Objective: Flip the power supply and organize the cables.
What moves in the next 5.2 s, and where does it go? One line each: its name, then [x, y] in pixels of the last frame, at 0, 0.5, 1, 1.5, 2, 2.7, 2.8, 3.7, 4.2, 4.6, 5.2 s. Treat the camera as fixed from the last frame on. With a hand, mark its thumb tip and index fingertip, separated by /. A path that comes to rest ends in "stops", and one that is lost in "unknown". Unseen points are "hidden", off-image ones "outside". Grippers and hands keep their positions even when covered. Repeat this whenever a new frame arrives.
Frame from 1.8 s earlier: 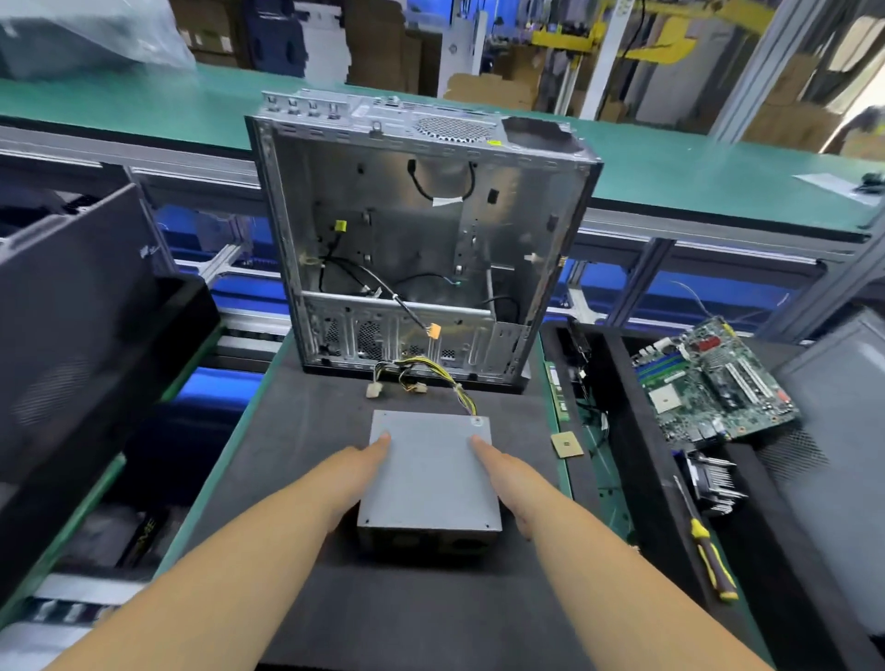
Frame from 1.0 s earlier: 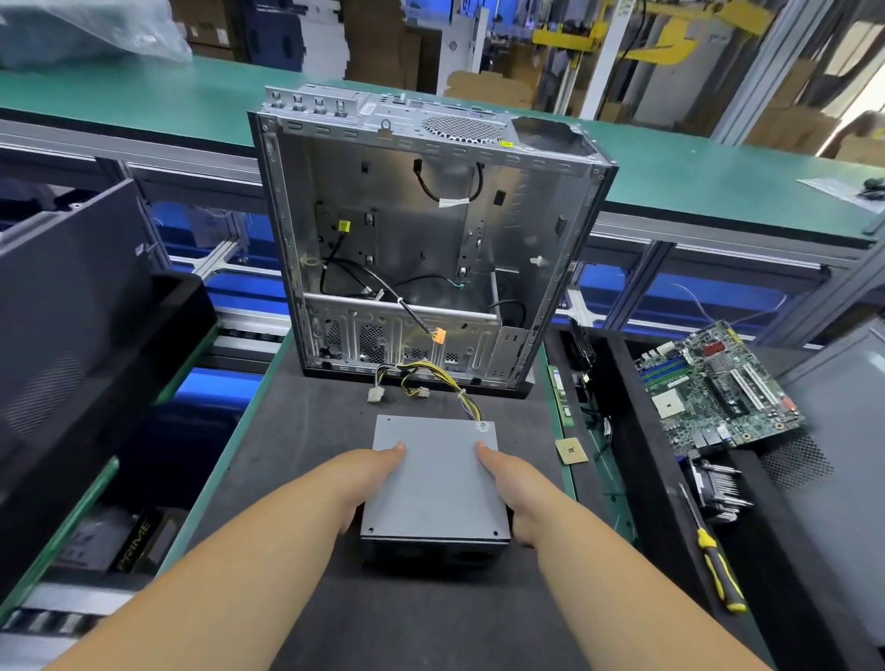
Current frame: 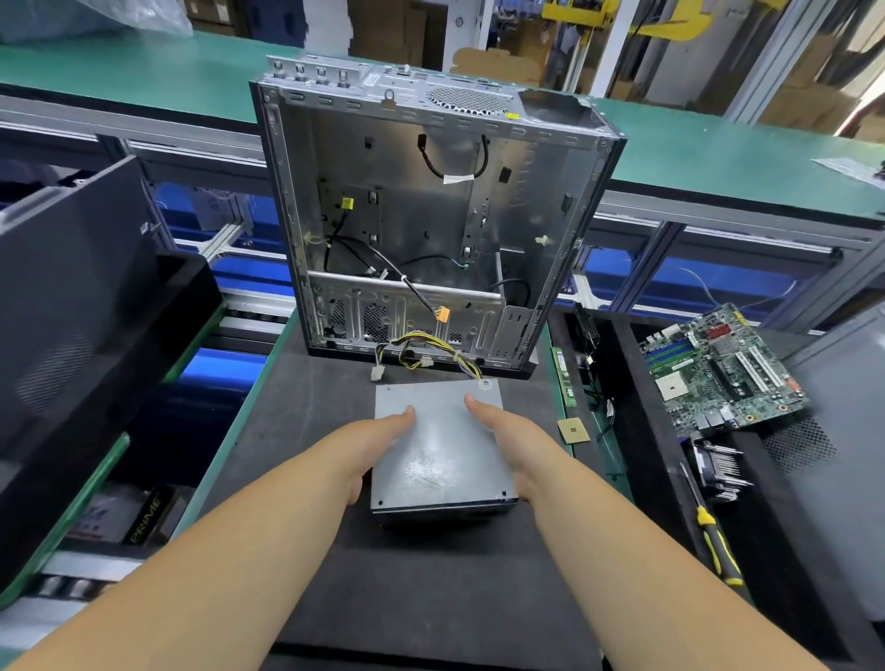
grey power supply unit with wires: [442, 451] [448, 410] [447, 418] [448, 421] [437, 429] [439, 420] [438, 420] [439, 425] [438, 427] [446, 423] [446, 423]
grey metal power supply cover: [442, 444] [446, 423] [444, 445] [447, 452] [436, 451] stops
black cable with orange connector: [402, 278] [402, 278] [402, 278] [402, 278] [349, 269] [340, 253] [339, 253] [377, 238] [396, 257] [409, 255] [405, 266]
left hand: [416, 405]/[397, 428] [413, 352]/[401, 353] [401, 396]/[414, 372] [401, 390]/[402, 352] [393, 375]/[398, 340] [348, 305]/[364, 315] [383, 286]/[394, 300] [404, 258]/[412, 266] [391, 269]/[398, 269] [395, 269]/[410, 265] [385, 261]/[396, 246]
right hand: [460, 395]/[460, 419] [522, 355]/[480, 365] [511, 402]/[499, 383] [516, 387]/[501, 392] [403, 335]/[412, 343] [406, 316]/[425, 338] [402, 321]/[420, 340] [406, 344]/[424, 325] [405, 341]/[418, 332] [444, 331]/[422, 316] [437, 310]/[441, 286]

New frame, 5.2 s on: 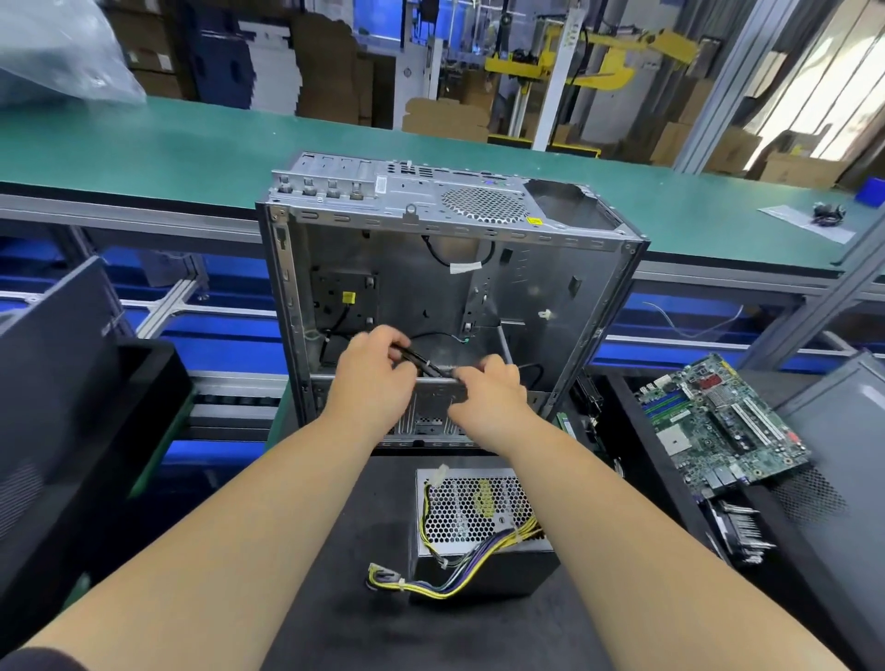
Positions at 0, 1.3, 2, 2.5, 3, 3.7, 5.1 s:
grey power supply unit with wires: [481, 533] [485, 535] [470, 526] [470, 518] [451, 576] [462, 578] [454, 564]
grey metal power supply cover: [487, 576] [486, 582] [483, 572] [480, 560] [455, 582] [465, 574] [457, 546]
black cable with orange connector: [415, 360] [375, 359] stops
left hand: [398, 361]/[407, 342] [469, 575]/[445, 434] [421, 496]/[378, 431] [428, 469]/[436, 465] [407, 456]/[438, 513] [438, 505]/[424, 517] [424, 505]/[425, 501]
right hand: [454, 406]/[453, 375] [519, 500]/[504, 467] [514, 508]/[514, 458] [513, 473]/[511, 462] [496, 466]/[491, 488] [482, 495]/[508, 455] outside/[484, 473]

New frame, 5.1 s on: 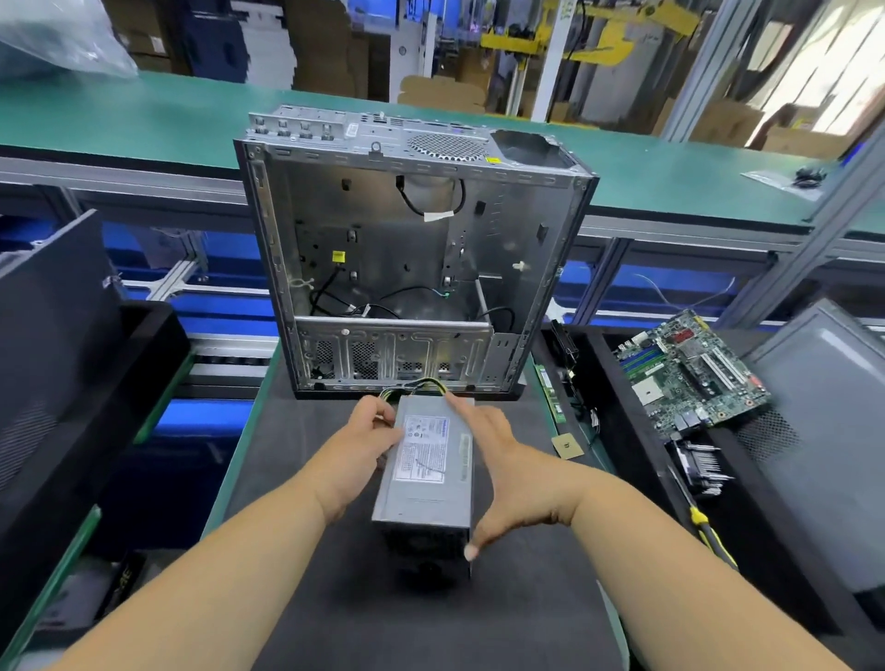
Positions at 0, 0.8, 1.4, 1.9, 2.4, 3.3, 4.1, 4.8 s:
grey power supply unit with wires: [429, 484] [447, 493] [448, 494] [447, 494] [446, 492] [446, 492] [409, 480] [383, 506]
grey metal power supply cover: [429, 463] [447, 472] [448, 472] [448, 471] [447, 470] [447, 472] [412, 466] [379, 490]
left hand: [398, 426]/[399, 423] [430, 421]/[444, 409] [431, 421]/[444, 412] [432, 422]/[445, 413] [431, 424]/[445, 414] [440, 418]/[444, 423] [371, 409]/[393, 401] [351, 437]/[349, 417]
right hand: [463, 557]/[449, 392] [421, 438]/[455, 391] [432, 438]/[468, 414] [436, 438]/[470, 414] [454, 423]/[474, 416] [463, 388]/[481, 413] [446, 438]/[452, 395] [407, 558]/[379, 431]

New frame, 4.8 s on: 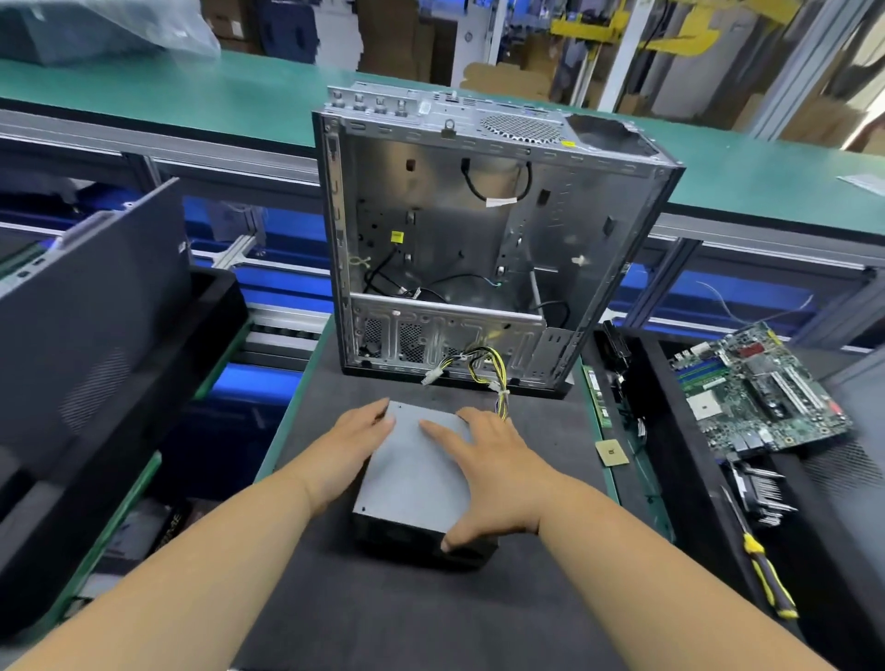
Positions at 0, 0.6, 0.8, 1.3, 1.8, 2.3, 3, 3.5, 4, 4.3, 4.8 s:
grey power supply unit with wires: [422, 487] [431, 501] [428, 505] [428, 505] [432, 496] [429, 498] [454, 486] [461, 488] [463, 491] [457, 468] [428, 477]
grey metal power supply cover: [419, 470] [421, 479] [418, 479] [419, 477] [424, 469] [421, 474] [453, 469] [461, 471] [461, 474] [454, 453] [405, 477]
left hand: [396, 415]/[395, 396] [411, 534]/[427, 401] [414, 533]/[413, 402] [412, 532]/[402, 403] [425, 532]/[390, 401] [424, 534]/[392, 407] [404, 491]/[355, 396] [413, 467]/[399, 491] [446, 475]/[402, 487] [456, 439]/[379, 445] [442, 420]/[385, 436]
right hand: [441, 540]/[424, 413] [428, 529]/[426, 428] [429, 526]/[418, 419] [431, 522]/[414, 416] [433, 520]/[422, 419] [436, 532]/[436, 430] [446, 428]/[489, 427] [476, 420]/[508, 440] [472, 447]/[510, 458] [479, 426]/[509, 437] [441, 400]/[429, 415]

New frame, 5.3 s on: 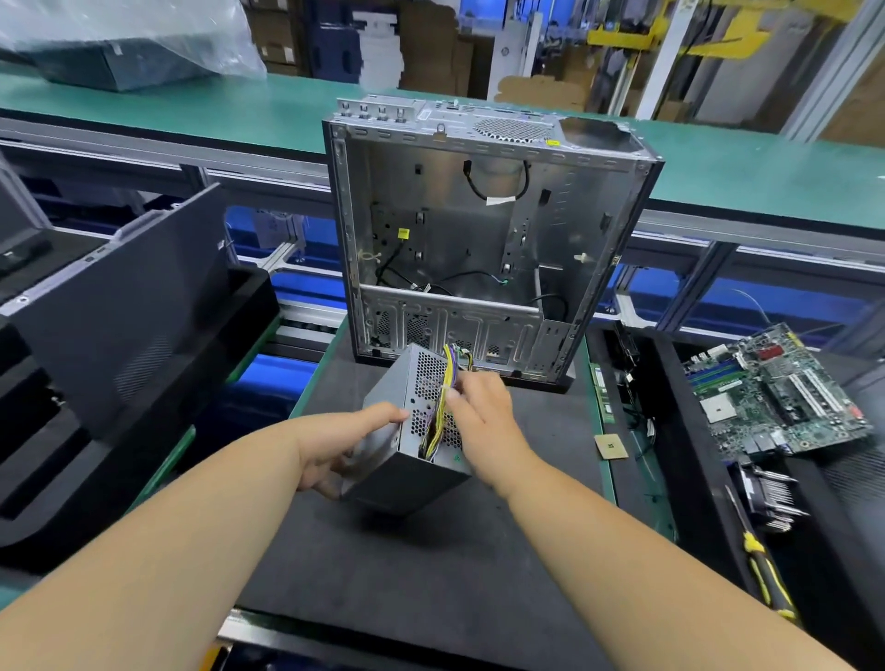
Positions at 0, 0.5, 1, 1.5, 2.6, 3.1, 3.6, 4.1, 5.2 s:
grey power supply unit with wires: [408, 440] [400, 446] [423, 437] [438, 445] [448, 447] [469, 432] [456, 452] [454, 452] [489, 467]
grey metal power supply cover: [380, 445] [379, 452] [412, 476] [426, 485] [406, 486] [435, 432] [458, 438] [456, 439] [488, 453]
left hand: [414, 410]/[388, 436] [423, 420]/[397, 431] [402, 420]/[416, 440] [411, 429]/[429, 455] [409, 434]/[424, 463] [426, 370]/[420, 434] [454, 397]/[420, 409] [434, 406]/[413, 420] [439, 450]/[436, 455]
right hand: [447, 390]/[442, 388] [424, 396]/[422, 360] [430, 406]/[456, 392] [450, 412]/[431, 429] [458, 416]/[448, 440] [498, 408]/[464, 416] [533, 481]/[529, 478] [532, 434]/[526, 444] [523, 414]/[535, 420]

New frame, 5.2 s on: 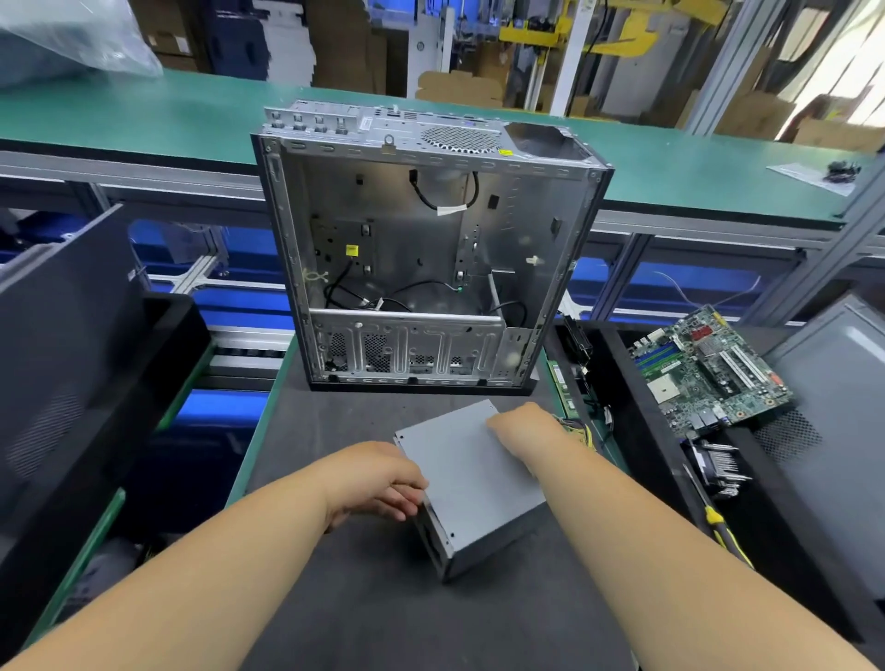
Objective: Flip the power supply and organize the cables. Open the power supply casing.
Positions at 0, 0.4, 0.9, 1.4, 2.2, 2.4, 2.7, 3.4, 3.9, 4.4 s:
grey power supply unit with wires: [470, 487] [474, 487] [474, 487] [468, 488] [456, 483] [457, 484] [465, 495] [459, 506] stops
grey metal power supply cover: [470, 475] [471, 475] [472, 474] [468, 475] [457, 467] [456, 463] [464, 459] [381, 373] [292, 399] [292, 410]
left hand: [421, 483]/[417, 487] [397, 444]/[387, 440] [419, 470]/[413, 480] [407, 472]/[408, 478] [410, 472]/[410, 468] [410, 469]/[408, 466] [409, 461]/[409, 467] [307, 355]/[325, 398] [219, 403]/[240, 423] [204, 407]/[229, 437]
right hand: [499, 428]/[510, 432] [497, 405]/[497, 416] [504, 421]/[516, 437] [491, 428]/[516, 444] [508, 432]/[513, 451] [511, 423]/[513, 437] [509, 443]/[514, 431] [421, 367]/[433, 360] [357, 408]/[340, 410] [371, 427]/[349, 423]

